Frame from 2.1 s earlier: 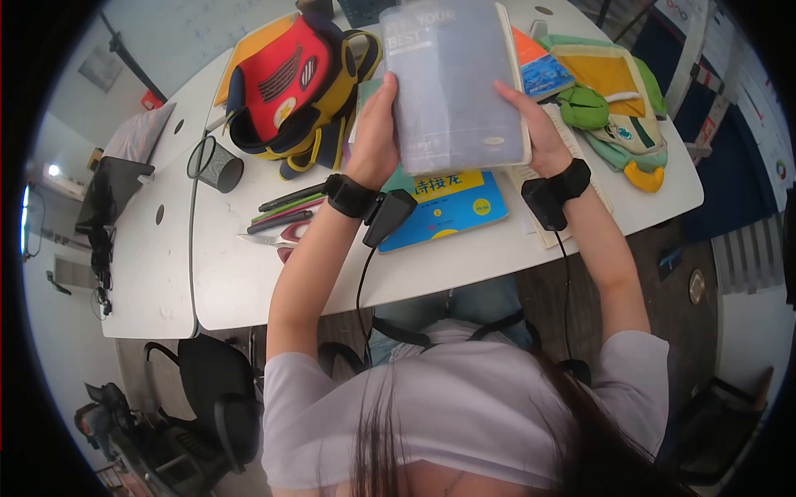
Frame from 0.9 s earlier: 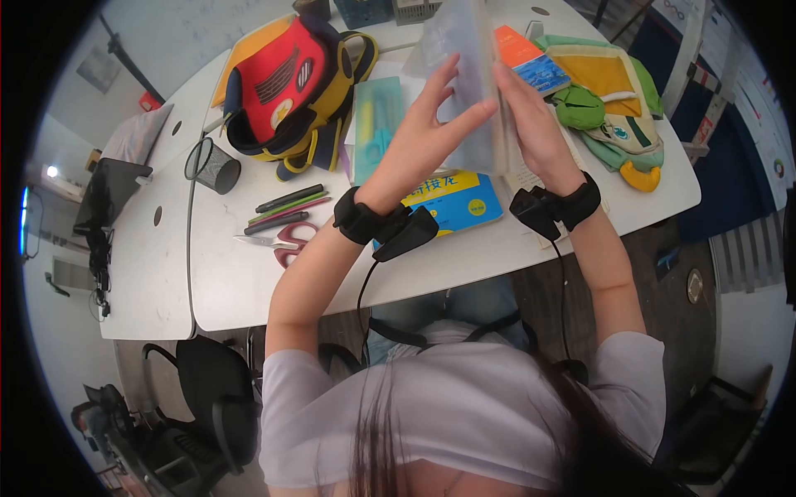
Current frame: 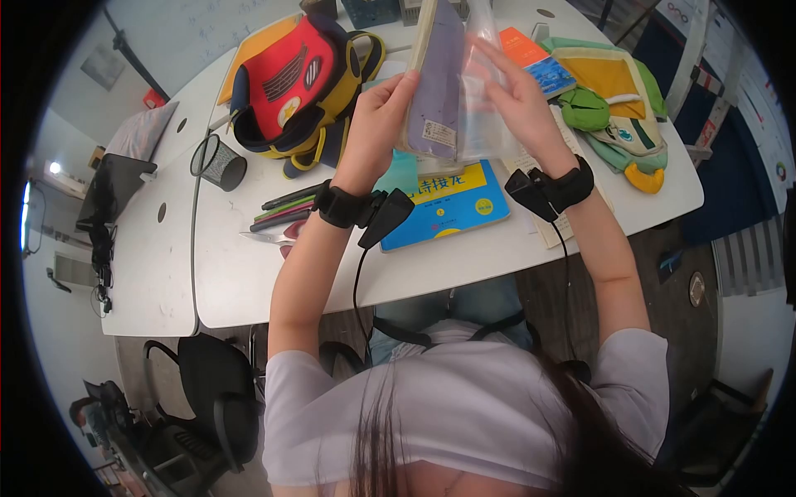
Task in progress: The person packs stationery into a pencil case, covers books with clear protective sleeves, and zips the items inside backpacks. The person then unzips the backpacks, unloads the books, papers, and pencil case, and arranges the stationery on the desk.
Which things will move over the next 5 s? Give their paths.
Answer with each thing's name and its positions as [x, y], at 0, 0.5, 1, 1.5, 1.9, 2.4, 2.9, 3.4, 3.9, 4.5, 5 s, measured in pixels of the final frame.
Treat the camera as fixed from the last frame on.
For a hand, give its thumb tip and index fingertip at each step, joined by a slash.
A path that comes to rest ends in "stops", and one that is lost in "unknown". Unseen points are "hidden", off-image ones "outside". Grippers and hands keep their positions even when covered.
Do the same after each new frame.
purple spiral notebook: [435, 81] [451, 84] [453, 117] [435, 124] [437, 122] [437, 123] [446, 124] [449, 123] [452, 124] [457, 123] [464, 123]
clear plastic book cover: [474, 87] [490, 86] [509, 109] [498, 116] [523, 131] [524, 133] [531, 136] [536, 130] [538, 135] [542, 126] [542, 123]
left hand: [416, 75]/[429, 79] [423, 82]/[434, 85] [384, 109]/[375, 81] [466, 143]/[437, 79] [446, 151]/[473, 102] [446, 156]/[478, 134] [473, 164]/[506, 145] [495, 161]/[508, 135] [507, 164]/[515, 120] [512, 165]/[511, 110] [494, 135]/[484, 115]
right hand: [486, 69]/[477, 41] [476, 71]/[469, 68] [514, 89]/[500, 94] [516, 114]/[497, 102] [543, 131]/[534, 112] [519, 137]/[520, 136] [525, 134]/[522, 131] [536, 186]/[536, 179] [570, 138]/[569, 129] [571, 120]/[566, 113] [556, 119]/[539, 116]

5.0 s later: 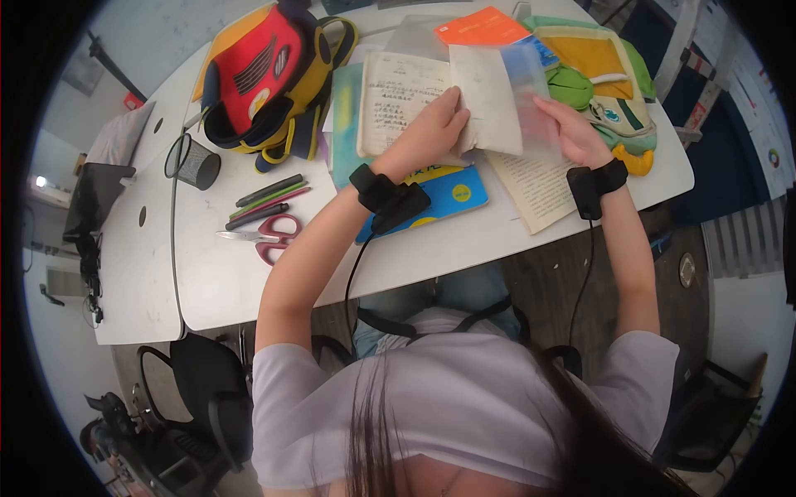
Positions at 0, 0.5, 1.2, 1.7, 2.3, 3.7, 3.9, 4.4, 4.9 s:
purple spiral notebook: [439, 106] [461, 108] [412, 105] [420, 88] [511, 72] [361, 126] [360, 127] stops
clear plastic book cover: [522, 103] [525, 102] [412, 105] [423, 87] [511, 72] [361, 126] [360, 127] stops
clear plastic book cover: [417, 35] [417, 35] [417, 35] [417, 35] [417, 35] [435, 25] [432, 19] [368, 108] [369, 108]
orange and blue book: [494, 34] [494, 34] [494, 34] [494, 34] [494, 34] [494, 34] [494, 34] [494, 34] [487, 53]
left hand: [470, 118]/[460, 96] [474, 137]/[477, 105] [352, 82]/[342, 67] [404, 78]/[393, 68] [385, 83]/[392, 73] [327, 131]/[319, 99] [321, 126]/[314, 98] [359, 166]/[369, 124] [364, 149]/[367, 135]
right hand: [538, 99]/[520, 96] [550, 95]/[531, 96] [445, 108]/[429, 94] [444, 81]/[432, 82] [542, 70]/[531, 63] [450, 37]/[453, 39] [459, 17]/[454, 12] [423, 130]/[414, 112] [512, 52]/[530, 44]

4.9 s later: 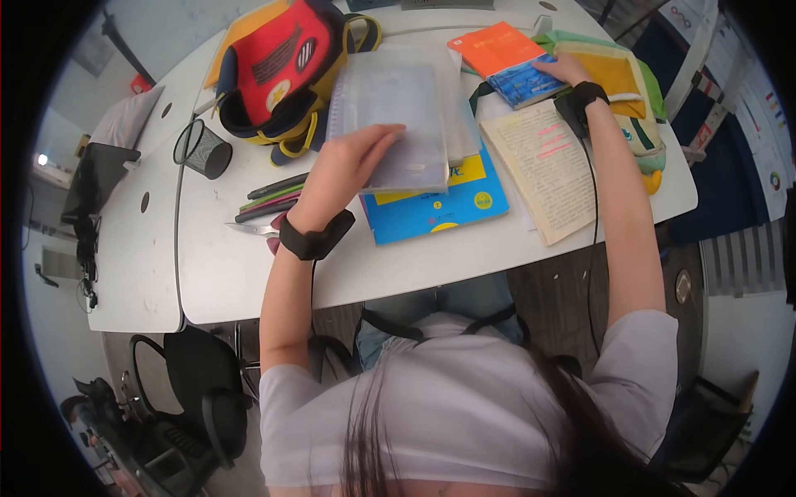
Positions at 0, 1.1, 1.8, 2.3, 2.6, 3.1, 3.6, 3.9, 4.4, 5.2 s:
clear plastic book cover: [400, 109] [388, 116] [294, 80] [295, 75] [351, 113] [319, 112] [319, 122] [326, 120] [327, 117] [296, 97]
orange and blue book: [510, 65] [530, 46] [560, 55] [542, 53] [528, 53] [426, 102] [426, 111] [425, 108] [411, 112] [381, 118]
left hand: [393, 150]/[396, 136] [342, 119]/[357, 60] [258, 96]/[262, 78] [257, 110]/[269, 99] [325, 152]/[335, 151] [337, 162]/[317, 118] [288, 164]/[234, 130] [326, 157]/[311, 115] [314, 122]/[306, 111] [308, 112]/[298, 118]
right hand: [533, 65]/[550, 58] [581, 61]/[571, 64] [617, 80]/[598, 70] [599, 78]/[580, 69] [590, 71]/[574, 67] [472, 89]/[467, 91] [467, 114]/[468, 92] [467, 116]/[473, 77] [439, 121]/[434, 68] [363, 157]/[329, 138]

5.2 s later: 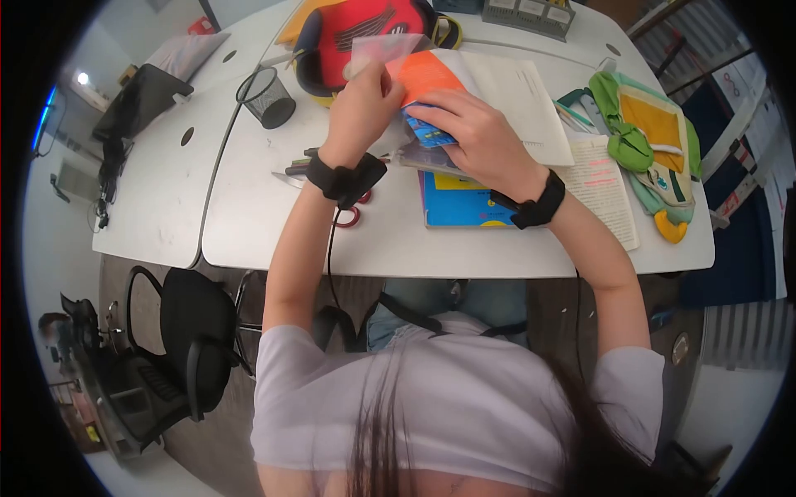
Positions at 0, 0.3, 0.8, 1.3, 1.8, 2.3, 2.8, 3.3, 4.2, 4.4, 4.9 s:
clear plastic book cover: [388, 68] [386, 77] [381, 80] [383, 77] [383, 91] [419, 63] [400, 78] [427, 72] [427, 81] [425, 83] [424, 60]
orange and blue book: [479, 106] [480, 108] [478, 100] [477, 97] [480, 100] [486, 98] [482, 94] [484, 92] [481, 99] [481, 99] [483, 71]
left hand: [396, 85]/[383, 88] [400, 97]/[386, 98] [396, 115]/[381, 119] [404, 113]/[390, 117] [365, 88]/[339, 68] [392, 59]/[419, 60] [362, 51]/[381, 58] [399, 35]/[421, 47] [405, 72]/[414, 71] [400, 73]/[412, 71] [388, 45]/[418, 47]
right hand: [443, 138]/[420, 111] [475, 159]/[441, 139] [442, 125]/[416, 104] [457, 126]/[431, 100] [472, 118]/[459, 78] [471, 107]/[468, 67] [477, 116]/[476, 82] [478, 119]/[471, 79] [550, 103]/[540, 111] [550, 101]/[536, 106] [568, 68]/[560, 57]

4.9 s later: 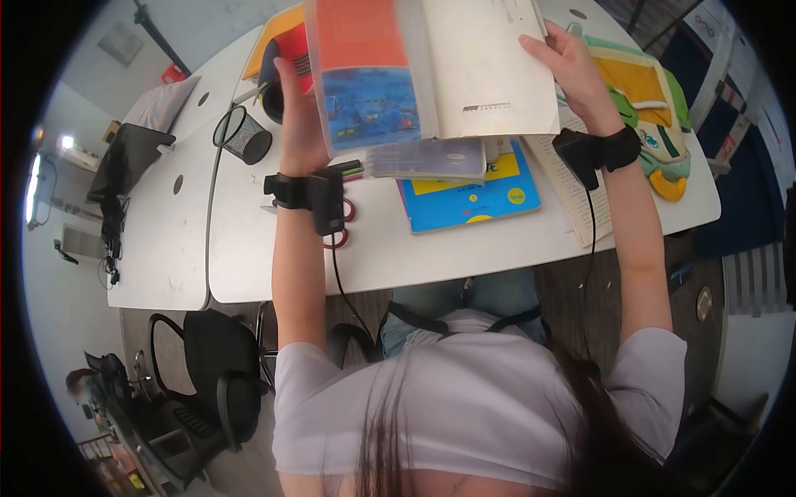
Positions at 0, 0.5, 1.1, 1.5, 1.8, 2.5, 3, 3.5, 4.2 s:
clear plastic book cover: [369, 72] [451, 75] [458, 76] [466, 88] [447, 100] [488, 82] [521, 101] [476, 98] [496, 126]
orange and blue book: [430, 68] [451, 75] [458, 76] [453, 88] [403, 92] [409, 95] [426, 96] [386, 99] [403, 100]
left hand: [327, 68]/[360, 61] [406, 79]/[384, 61] [391, 80]/[412, 64] [431, 71]/[408, 43] [408, 82]/[402, 35] [351, 106]/[332, 57] [369, 103]/[343, 55] [385, 113]/[401, 56] [395, 141]/[437, 106]
right hand: [519, 44]/[511, 34] [499, 65]/[489, 46] [531, 62]/[495, 55] [447, 53]/[445, 57] [411, 55]/[414, 65] [472, 60]/[457, 66] [497, 65]/[484, 72] [497, 97]/[481, 87] [500, 125]/[477, 113]

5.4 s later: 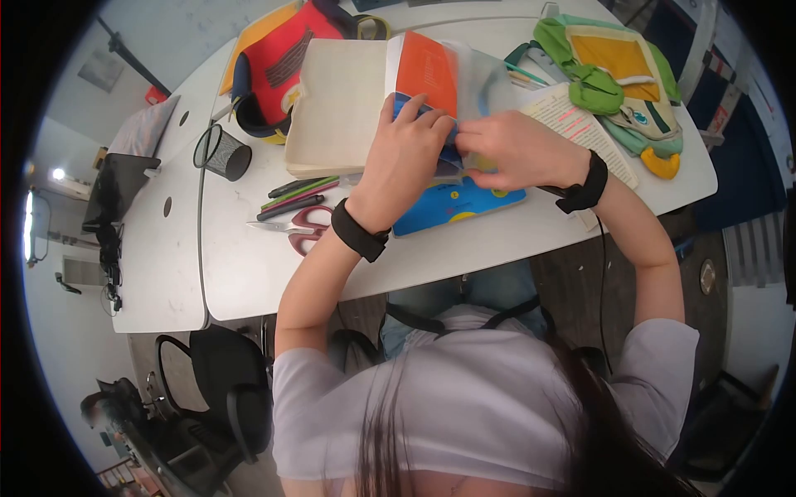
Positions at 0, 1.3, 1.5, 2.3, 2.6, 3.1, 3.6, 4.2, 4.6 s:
clear plastic book cover: [483, 106] [483, 112] [483, 110] [488, 93] [493, 93] [486, 75] [350, 111] [361, 109] [349, 97]
orange and blue book: [376, 104] [381, 105] [384, 104] [390, 102] [400, 101] [410, 98] [353, 111] [364, 109] [352, 97]
left hand: [426, 144]/[449, 122] [432, 157]/[450, 116] [436, 155]/[448, 112] [418, 107]/[401, 71] [420, 105]/[415, 82] [426, 117]/[421, 80] [282, 111]/[315, 115] [310, 109]/[325, 113] [310, 98]/[313, 73]
right hand: [479, 165]/[476, 152] [493, 116]/[486, 97] [529, 84]/[523, 76] [491, 76]/[471, 78] [493, 82]/[473, 87] [505, 41]/[472, 47] [356, 156]/[350, 126] [408, 93]/[404, 76] [394, 74]/[386, 44]

